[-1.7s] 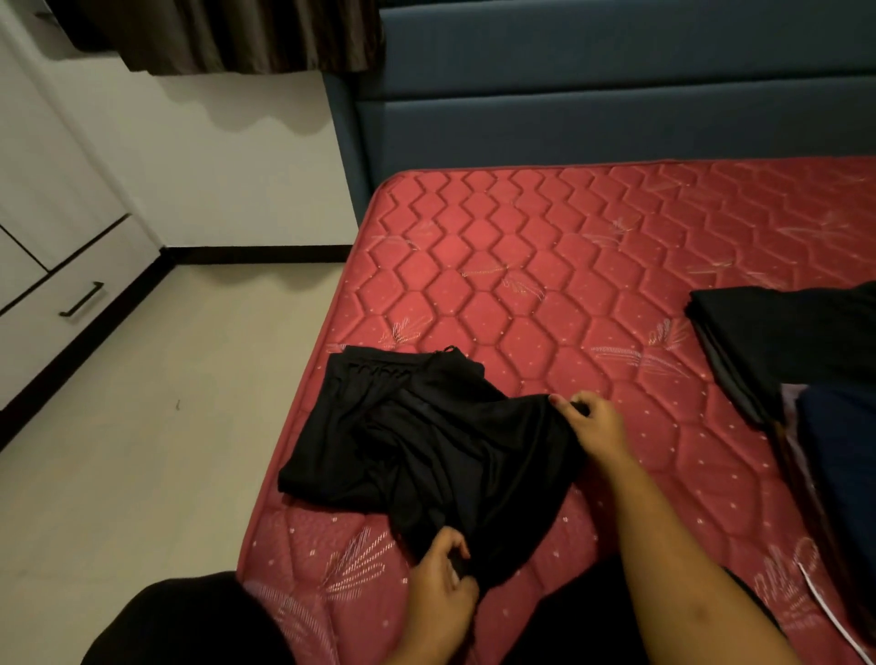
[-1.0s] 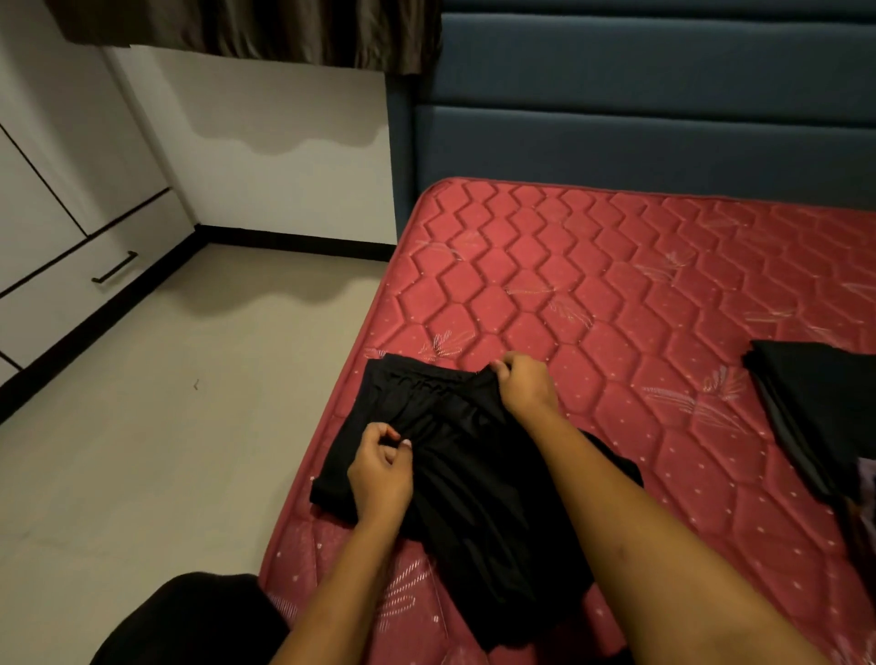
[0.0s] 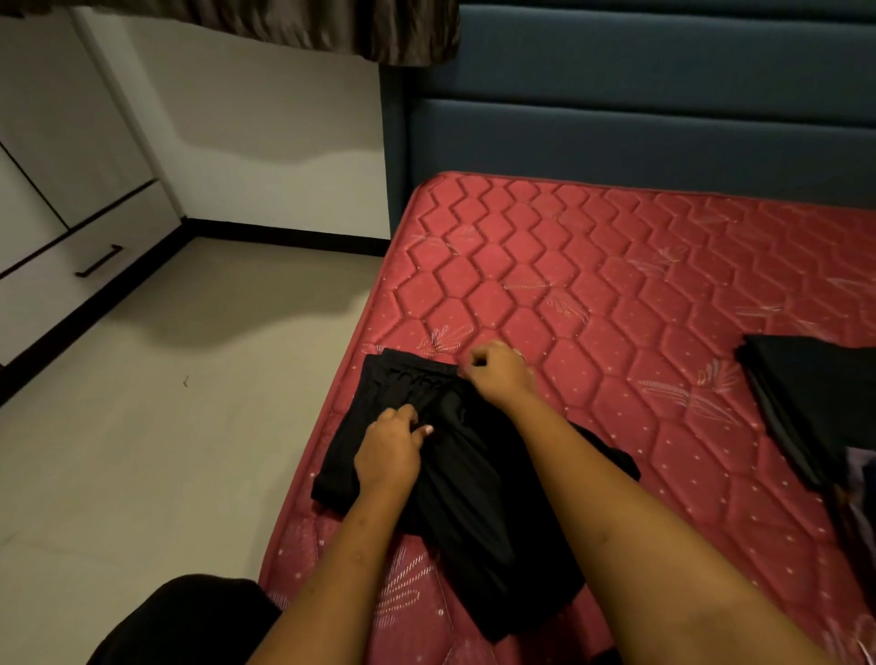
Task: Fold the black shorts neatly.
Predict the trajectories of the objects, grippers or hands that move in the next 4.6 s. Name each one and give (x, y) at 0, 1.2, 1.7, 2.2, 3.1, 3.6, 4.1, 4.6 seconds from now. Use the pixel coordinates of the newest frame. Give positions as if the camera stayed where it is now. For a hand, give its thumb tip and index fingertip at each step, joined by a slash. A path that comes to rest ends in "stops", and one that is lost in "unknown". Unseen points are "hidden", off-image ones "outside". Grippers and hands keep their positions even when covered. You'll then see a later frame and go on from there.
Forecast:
black drawstring shorts: (490, 500) (501, 497) (494, 508) (449, 418) (441, 437) (591, 353) (614, 399) (614, 399)
left hand: (427, 419)/(411, 422) (476, 460)/(454, 413) (497, 517)/(447, 464) (417, 427)/(407, 350) (409, 448)/(395, 388) (597, 355)/(578, 295) (611, 413)/(600, 377) (577, 393)/(563, 352)
right hand: (465, 368)/(469, 377) (568, 447)/(583, 423) (498, 472)/(508, 456) (477, 393)/(487, 373) (459, 432)/(501, 363) (653, 345)/(679, 284) (613, 412)/(619, 381) (587, 385)/(596, 344)

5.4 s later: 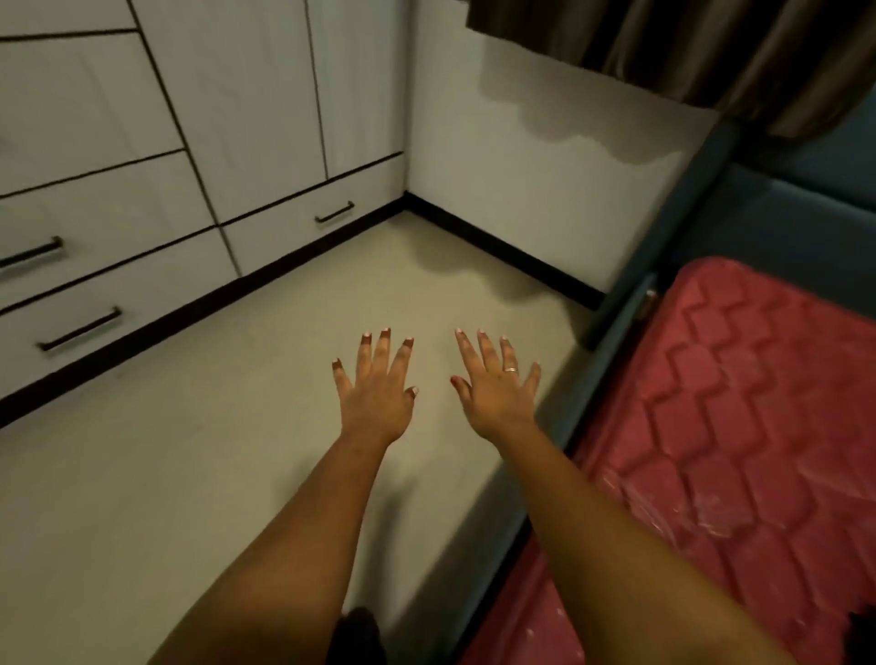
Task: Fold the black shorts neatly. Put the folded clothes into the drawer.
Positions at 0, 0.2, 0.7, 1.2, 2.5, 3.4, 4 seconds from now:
white wardrobe drawer with black handle: (82, 329) (82, 329) (82, 329) (82, 329) (82, 329) (28, 277) (21, 287)
left hand: (415, 382)/(403, 332) (288, 348)/(269, 296) outside outside outside (16, 296)/(10, 277) outside/(1, 268)
right hand: (456, 373)/(464, 328) (333, 329)/(345, 284) outside outside outside (43, 280)/(37, 265) (26, 247)/(39, 257)

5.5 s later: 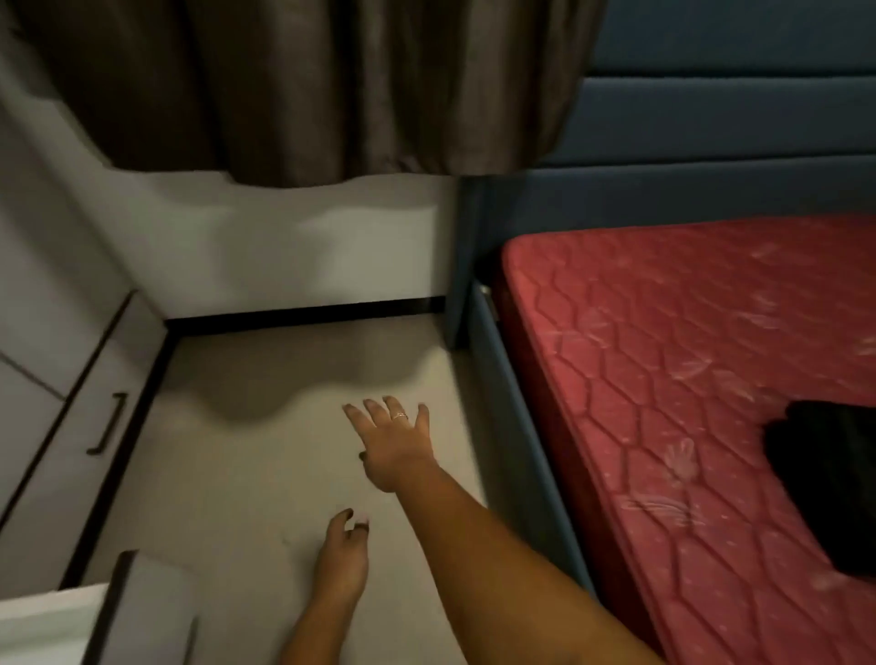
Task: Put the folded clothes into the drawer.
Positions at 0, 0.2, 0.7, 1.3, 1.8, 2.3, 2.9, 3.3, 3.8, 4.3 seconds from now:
black drawstring shorts: (832, 480) (832, 480) (832, 480) (786, 520) (685, 541) (479, 577) outside outside outside outside
left hand: (373, 514)/(365, 505) (578, 484)/(561, 472) (785, 530)/(766, 509) (788, 472)/(767, 492) (710, 509)/(702, 514) (463, 561)/(469, 562) outside outside outside outside
right hand: (378, 443)/(365, 391) (561, 408)/(552, 358) (805, 497)/(850, 448) (770, 494)/(754, 454) (742, 512)/(777, 507) (502, 555)/(510, 516) outside outside outside outside

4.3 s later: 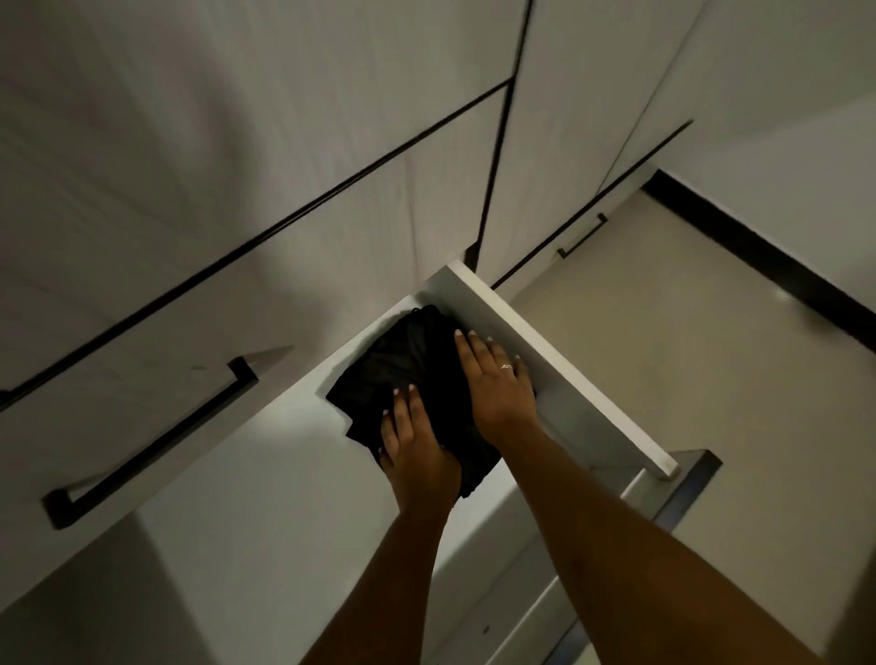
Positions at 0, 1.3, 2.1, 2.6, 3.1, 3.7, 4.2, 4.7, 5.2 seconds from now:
left hand: (451, 433)/(409, 387) outside unknown

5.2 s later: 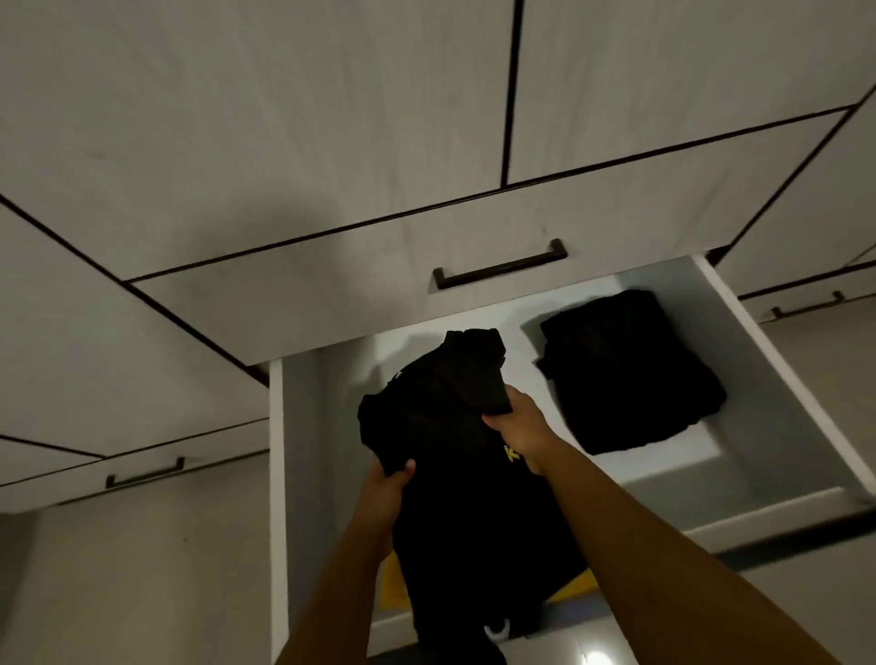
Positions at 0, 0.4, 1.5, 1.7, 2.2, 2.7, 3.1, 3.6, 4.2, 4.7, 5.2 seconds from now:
folded black and yellow T-shirt stack: (463, 487) (423, 411) (422, 404) (422, 404) hidden hidden hidden hidden hidden hidden hidden
white wardrobe drawer with black handle: (582, 603) (582, 603) (555, 540) (525, 446) (491, 339) stops
white wardrobe drawer with black handle: hidden hidden hidden hidden (478, 376) (478, 376) (488, 381) (493, 397) (515, 475) (544, 571) (586, 650)
left hand: (414, 460)/(413, 438) (391, 425)/(354, 406) (476, 533)/(425, 493) (449, 449)/(406, 427) (398, 366)/(391, 355) (407, 386)/(400, 358) (447, 415)/(440, 372) (437, 433)/(428, 398) (456, 504)/(451, 469) (495, 610)/(474, 563) outside/(533, 600)
right hand: (486, 415)/(485, 393) (472, 399)/(485, 359) (478, 487)/(483, 485) (462, 407)/(464, 406) (480, 341)/(475, 334) (488, 346)/(474, 336) (485, 393)/(476, 375) (500, 434)/(488, 403) (536, 483)/(519, 448) (567, 585)/(548, 544) outside/(611, 612)

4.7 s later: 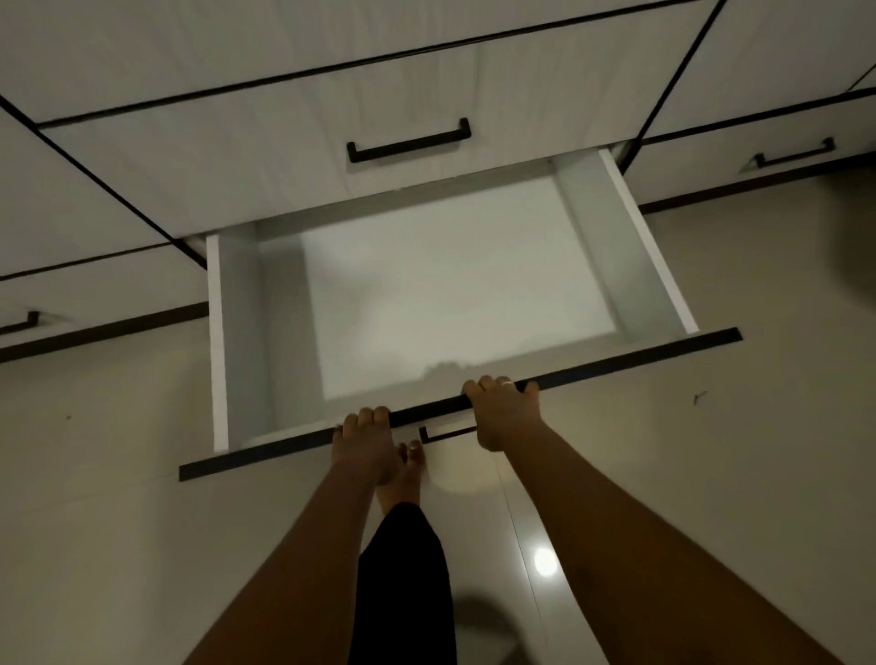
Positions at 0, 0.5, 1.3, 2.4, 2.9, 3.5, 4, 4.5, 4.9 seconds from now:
white wardrobe drawer with black handle: (463, 415) (499, 485) (499, 485) hidden hidden hidden hidden hidden hidden
left hand: (402, 455)/(383, 412) (459, 512)/(443, 439) outside unknown
right hand: (488, 428)/(471, 389) (556, 521)/(532, 446) outside unknown

